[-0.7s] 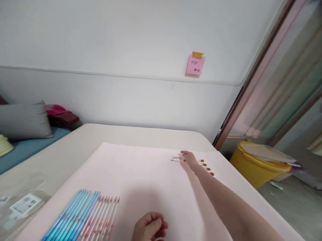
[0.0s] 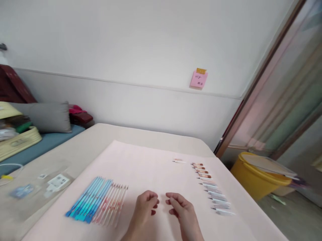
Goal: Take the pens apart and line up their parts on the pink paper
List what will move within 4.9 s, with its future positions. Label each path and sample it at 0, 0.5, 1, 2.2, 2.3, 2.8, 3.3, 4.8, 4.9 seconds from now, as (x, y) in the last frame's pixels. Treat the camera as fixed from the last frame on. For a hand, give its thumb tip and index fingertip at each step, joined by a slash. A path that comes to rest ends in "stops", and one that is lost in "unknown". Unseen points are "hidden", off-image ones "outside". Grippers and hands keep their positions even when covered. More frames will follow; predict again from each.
white pen (refill section): (121, 206) (124, 202) (147, 201) (159, 206) (159, 208) (160, 205) (159, 208) stops
left hand: (159, 196)/(160, 197) (147, 214)/(146, 195) (150, 204)/(150, 188) (159, 197)/(159, 194) (158, 195)/(157, 199) (156, 196)/(154, 187) (159, 200)/(155, 189) (160, 203)/(159, 193) (160, 201)/(159, 193)
right hand: (170, 197)/(168, 194) (176, 200)/(173, 200) (171, 205)/(168, 206) (162, 209)/(161, 222) (162, 210)/(161, 223) (164, 210)/(162, 221) (164, 211)/(162, 224) stops

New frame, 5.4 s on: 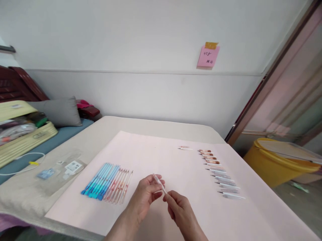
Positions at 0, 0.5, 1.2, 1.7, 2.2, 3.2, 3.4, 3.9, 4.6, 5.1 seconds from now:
white pen (refill section): (163, 189) (161, 190) (161, 186) (162, 181) (161, 182) (172, 200) (171, 199) (165, 190) (183, 169) (187, 154)
pink floral pen casing: hidden (150, 176) (140, 172) (153, 179) (155, 182) (169, 194) (168, 192) (164, 187) (182, 166) (186, 152)
left hand: (162, 184)/(161, 177) (153, 175)/(152, 178) (143, 170)/(141, 171) (157, 179)/(157, 181) (160, 181)/(160, 184) (173, 197)/(173, 197) (171, 196)/(171, 197) (166, 191)/(166, 193) (168, 185)/(164, 185) (169, 184)/(166, 185)
right hand: (167, 193)/(166, 204) (165, 195)/(164, 205) (169, 191)/(164, 188) (171, 187)/(166, 184) (169, 190)/(165, 185) (171, 189)/(169, 191) (169, 191)/(170, 195) (165, 192)/(163, 185) (185, 168)/(182, 164) (188, 152)/(188, 152)

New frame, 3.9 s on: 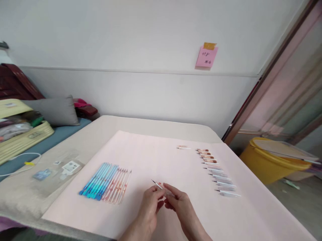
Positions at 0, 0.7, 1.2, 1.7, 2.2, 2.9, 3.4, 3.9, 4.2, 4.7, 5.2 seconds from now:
white pen (refill section): (164, 189) (181, 168) (185, 153) stops
pink floral pen casing: (163, 186) (181, 165) (184, 151) (187, 153) stops
white pen (refill section): (125, 187) (125, 187) (125, 187) (125, 187) (125, 187) (128, 183) (152, 186) (165, 193) (162, 190) stops
left hand: (165, 190)/(165, 192) (166, 184)/(163, 184) (168, 183)/(164, 184) (169, 183)/(166, 183) (160, 182)/(162, 183) (143, 185)/(144, 179) (155, 186)/(153, 173) (159, 176)/(162, 175) (159, 177)/(156, 183) (158, 177)/(159, 174) (158, 178)/(156, 172)
right hand: (165, 191)/(162, 184) (183, 168)/(181, 163) (187, 151)/(186, 151) (191, 163)/(190, 161) (169, 186)/(166, 184) (170, 193)/(166, 193) (166, 194)/(163, 190) (167, 191)/(164, 197) (163, 192)/(166, 203) (164, 191)/(165, 201) (165, 192)/(164, 201)

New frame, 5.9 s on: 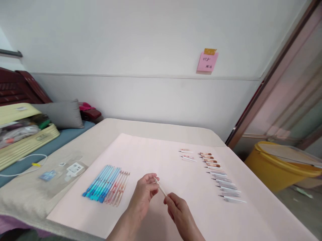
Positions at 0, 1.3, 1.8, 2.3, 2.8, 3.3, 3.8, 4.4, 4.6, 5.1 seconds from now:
white pen (refill section): (164, 192) (164, 192) (162, 191) (165, 189) (168, 187) (163, 191) (159, 187) (174, 204) (172, 204) (166, 194)
peach floral pen casing: hidden hidden (150, 177) (146, 179) (155, 185) (161, 191) (156, 185) (173, 199) (171, 197) (167, 192)
left hand: (160, 183)/(157, 175) (161, 182)/(159, 179) (153, 175)/(152, 179) (146, 173)/(145, 176) (156, 182)/(155, 183) (165, 192)/(163, 191) (156, 182)/(153, 183) (175, 202)/(173, 202) (175, 200)/(173, 201) (168, 193)/(165, 196)
right hand: (166, 196)/(166, 206) (167, 194)/(162, 190) (166, 195)/(161, 193) (170, 193)/(165, 190) (172, 191)/(167, 187) (169, 197)/(162, 190) (173, 198)/(169, 200) (173, 193)/(176, 199) (172, 194)/(174, 200) (168, 195)/(164, 191)

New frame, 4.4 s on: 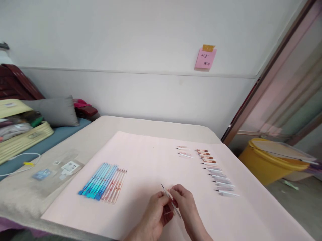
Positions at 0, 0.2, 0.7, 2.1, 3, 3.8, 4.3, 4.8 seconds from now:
white pen (refill section): (171, 200) (169, 200) (163, 191) (170, 191) (186, 162) (188, 161) (187, 161) (184, 160)
peach floral pen casing: (170, 195) (168, 194) (164, 188) (167, 186) (185, 160) stops
left hand: (172, 198)/(170, 198) (172, 196)/(170, 197) (165, 190)/(163, 193) (159, 182)/(164, 187) (161, 179)/(164, 183) (162, 180)/(164, 183) (162, 179)/(163, 182) (162, 178)/(162, 181)
right hand: (171, 189)/(173, 195) (169, 190)/(171, 196) (165, 191)/(162, 187) (169, 189)/(166, 183) (187, 159)/(185, 159) (198, 162)/(196, 165) (196, 163)/(194, 163) (187, 160)/(185, 160)

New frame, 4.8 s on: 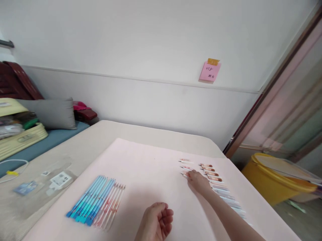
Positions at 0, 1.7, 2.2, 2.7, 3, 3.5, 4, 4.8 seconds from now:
pink floral pen: (117, 207) (117, 207) (119, 201) (125, 203) (127, 204) (166, 208) (171, 220) (169, 219)
pink floral pen: (113, 206) (113, 206) (113, 206) (117, 212) stops
left hand: (167, 203)/(166, 206) (152, 198)/(154, 198) (142, 212)/(139, 194) (146, 213)/(145, 197) (138, 206)/(139, 196) (166, 207)/(162, 191) (167, 204)/(168, 203) (163, 205)/(162, 197)
right hand: (192, 177)/(189, 177) (175, 230)/(171, 231) unknown

